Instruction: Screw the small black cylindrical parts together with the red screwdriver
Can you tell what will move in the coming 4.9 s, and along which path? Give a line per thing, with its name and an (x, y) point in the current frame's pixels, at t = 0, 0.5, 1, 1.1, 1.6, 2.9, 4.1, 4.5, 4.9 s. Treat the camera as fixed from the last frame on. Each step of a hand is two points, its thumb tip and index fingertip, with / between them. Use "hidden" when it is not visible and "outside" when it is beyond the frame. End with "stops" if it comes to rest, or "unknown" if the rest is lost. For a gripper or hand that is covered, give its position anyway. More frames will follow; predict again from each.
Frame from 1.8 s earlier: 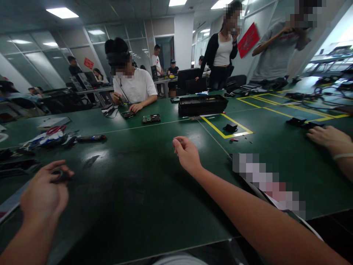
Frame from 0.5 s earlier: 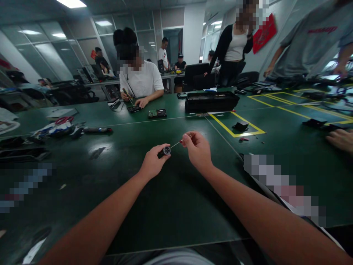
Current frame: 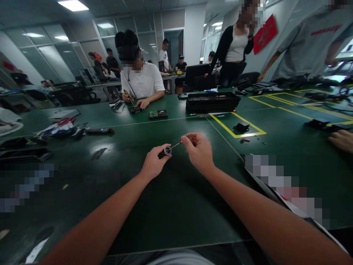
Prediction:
red screwdriver: (179, 144) (181, 145) (180, 146) (180, 146) (189, 141) (180, 144) (189, 143) (184, 143) (184, 143)
right hand: (183, 137)/(183, 139) (185, 136)/(180, 138) (185, 136)/(180, 138) (185, 136)/(181, 137) (197, 131)/(194, 136) (185, 138)/(182, 141) (197, 132)/(194, 138) (190, 133)/(187, 138) (189, 134)/(186, 138)

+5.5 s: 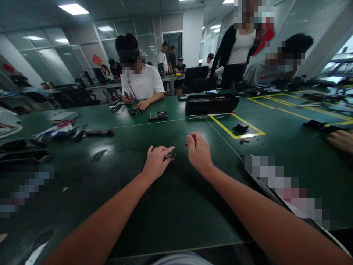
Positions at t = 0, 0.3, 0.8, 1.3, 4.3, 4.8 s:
black cylinder with silver rim: (169, 155) (165, 150) (172, 152) (158, 149) hidden hidden
left hand: (171, 157)/(174, 148) (169, 153)/(168, 144) (177, 156)/(175, 151) (166, 152)/(166, 151) unknown

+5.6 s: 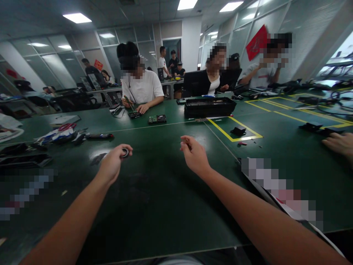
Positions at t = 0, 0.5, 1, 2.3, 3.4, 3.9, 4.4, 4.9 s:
black cylinder with silver rim: (125, 153) (164, 154) (165, 154) (164, 155) (168, 156) (169, 157) stops
left hand: (126, 153)/(130, 151) (166, 157)/(167, 153) (168, 157)/(169, 150) (168, 157)/(169, 151) (171, 159)/(173, 152) stops
right hand: (182, 143)/(180, 139) (183, 143)/(181, 143) (179, 144)/(180, 146) (182, 143)/(179, 145) (187, 138)/(185, 143) stops

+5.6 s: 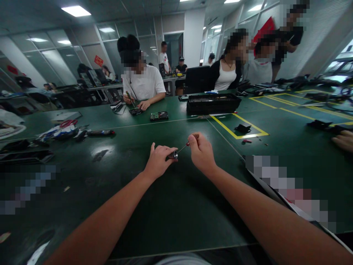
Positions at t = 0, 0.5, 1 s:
black cylinder with silver rim: (172, 155) (166, 149) (170, 153)
small round metal insert: (176, 156) (183, 162) (183, 162)
left hand: (175, 158)/(177, 149) (171, 152)/(170, 144) (181, 156)/(177, 156)

